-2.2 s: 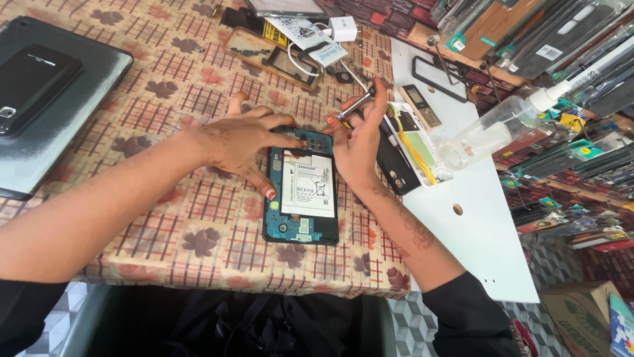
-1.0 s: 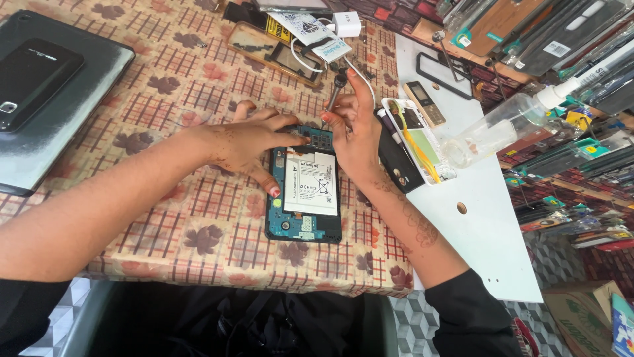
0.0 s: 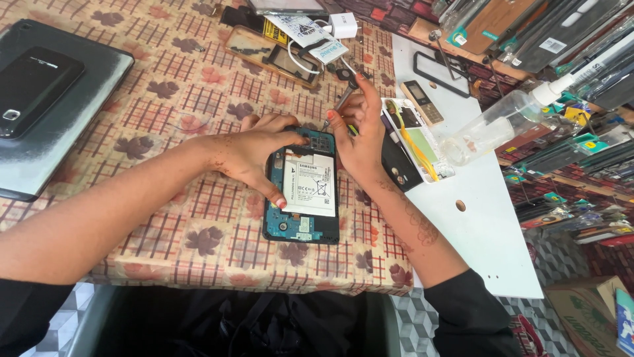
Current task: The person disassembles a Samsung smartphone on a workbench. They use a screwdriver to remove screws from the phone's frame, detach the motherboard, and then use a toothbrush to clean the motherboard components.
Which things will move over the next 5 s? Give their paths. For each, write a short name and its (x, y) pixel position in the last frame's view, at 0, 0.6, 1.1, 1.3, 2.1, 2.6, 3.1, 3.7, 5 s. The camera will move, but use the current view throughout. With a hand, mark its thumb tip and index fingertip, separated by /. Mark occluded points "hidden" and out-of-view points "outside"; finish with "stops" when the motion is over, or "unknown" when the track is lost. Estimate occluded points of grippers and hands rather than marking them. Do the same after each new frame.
silver precision screwdriver: (342, 101) (346, 103) (343, 103) (343, 101) (347, 102) (344, 102) (351, 106) (346, 103) (354, 109)
left hand: (274, 213)/(303, 142) (273, 212)/(304, 144) (273, 212)/(305, 144) (273, 212)/(306, 144) (273, 211)/(305, 144) (273, 212)/(306, 141) (274, 208)/(307, 142) (276, 203)/(308, 141) (301, 170)/(304, 117)
right hand: (330, 113)/(360, 77) (336, 113)/(371, 75) (333, 115)/(364, 77) (334, 117)/(362, 79) (333, 115)/(371, 75) (337, 117)/(376, 75) (341, 115)/(378, 77) (338, 120)/(366, 78) (348, 115)/(391, 82)

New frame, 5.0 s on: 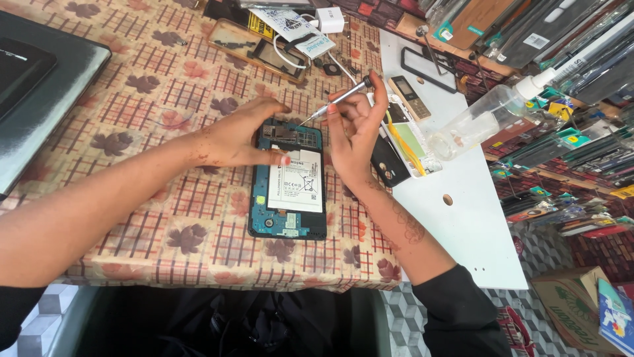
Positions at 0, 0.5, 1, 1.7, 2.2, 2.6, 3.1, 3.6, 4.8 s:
silver precision screwdriver: (337, 101) (328, 105) (322, 105) (289, 102) (309, 96) (302, 89) (296, 88) (290, 83) (283, 90)
left hand: (286, 164)/(287, 110) (269, 139)/(267, 135) (264, 140)/(244, 116) (266, 169)/(259, 119) (240, 165)/(246, 113) (233, 169)/(243, 117) (236, 178)/(248, 114) (243, 182)/(255, 113) (252, 175)/(251, 117)
right hand: (331, 107)/(373, 73) (320, 114)/(360, 79) (316, 113)/(355, 77) (282, 120)/(300, 65) (295, 103)/(341, 73) (284, 98)/(328, 61) (282, 99)/(322, 54) (280, 102)/(310, 51) (269, 102)/(302, 56)

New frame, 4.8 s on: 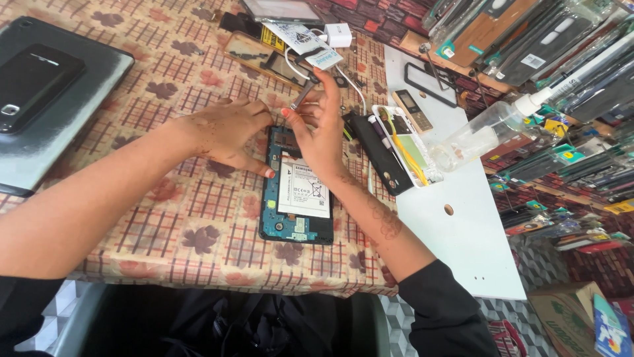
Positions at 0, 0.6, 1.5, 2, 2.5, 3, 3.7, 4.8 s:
silver precision screwdriver: (299, 100) (300, 98) (297, 84) (303, 88) (301, 93) stops
right hand: (284, 111)/(319, 70) (289, 110)/(320, 70) (282, 98)/(306, 50) (291, 97)/(319, 54) (286, 107)/(319, 64) (290, 105)/(320, 62) (290, 105)/(322, 63) (290, 108)/(316, 66)

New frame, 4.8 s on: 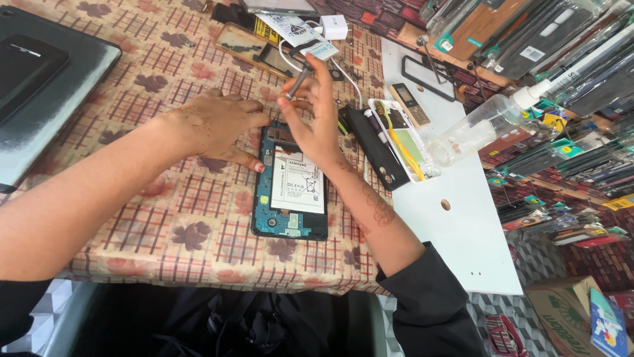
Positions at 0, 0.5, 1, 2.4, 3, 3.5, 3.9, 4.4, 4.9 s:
silver precision screwdriver: (294, 88) (295, 90) (275, 85) (292, 90) (287, 84) (345, 84) (336, 123) (318, 135) (295, 175)
left hand: (257, 175)/(262, 127) (256, 178)/(266, 125) (257, 184)/(265, 122) (247, 189)/(268, 124) (249, 190)/(267, 124) (270, 145)/(273, 112) (268, 153)/(275, 116) (268, 151)/(271, 120) (269, 153)/(276, 117)
right hand: (283, 101)/(309, 57) (288, 101)/(311, 53) (273, 97)/(280, 52) (293, 92)/(308, 57) (281, 86)/(297, 47) (344, 82)/(373, 65) (329, 141)/(353, 92) (302, 165)/(334, 95) (286, 204)/(302, 124)

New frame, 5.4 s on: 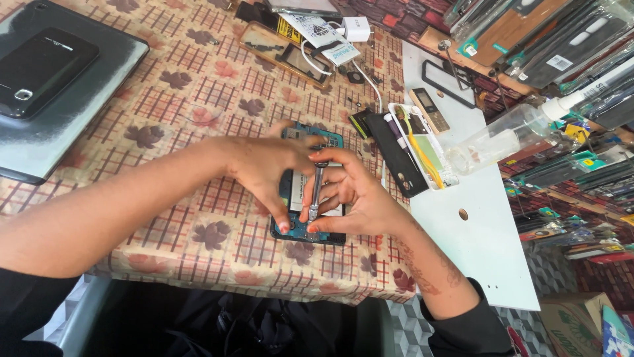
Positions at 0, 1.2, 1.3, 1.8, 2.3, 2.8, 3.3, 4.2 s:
silver precision screwdriver: (316, 192) (322, 195) (321, 198) (345, 213) (344, 210) (340, 214) (340, 209) (344, 207)
left hand: (276, 234)/(300, 191) (287, 248)/(315, 213) (284, 246)/(301, 218) (283, 250)/(337, 205) (270, 113)/(271, 89) (268, 120)/(267, 100) (262, 151)/(263, 127) (236, 110)/(251, 97)
right hand: (314, 229)/(313, 157) (320, 229)/(316, 162) (319, 229)/(314, 167) (344, 221)/(367, 185) (336, 229)/(370, 184) (331, 238)/(369, 194) (333, 232)/(366, 181) (332, 225)/(377, 184)

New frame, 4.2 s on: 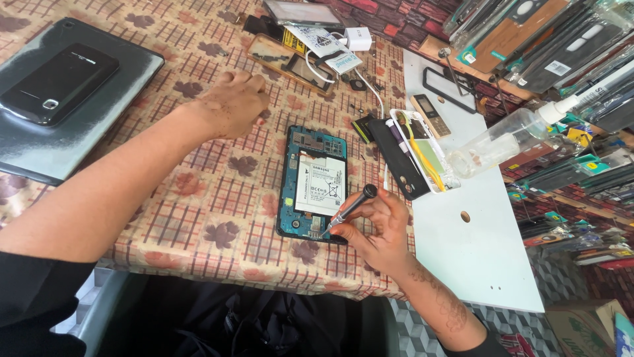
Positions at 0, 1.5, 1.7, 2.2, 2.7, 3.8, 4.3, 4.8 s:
silver precision screwdriver: (348, 210) (348, 220) (348, 218) (355, 219) (349, 218) (323, 222) (333, 206) (324, 223)
left hand: (243, 120)/(257, 107) (295, 206)/(328, 173) (304, 218)/(328, 200) (309, 247)/(319, 236) (277, 170)/(274, 171) (253, 125)/(260, 123) (264, 120)/(267, 126) (258, 125)/(267, 109)
right hand: (337, 228)/(379, 187) (338, 234)/(372, 202) (344, 233)/(371, 200) (348, 232)/(385, 202) (342, 231)/(376, 204) (310, 244)/(327, 204) (331, 217)/(345, 182) (313, 243)/(333, 207)

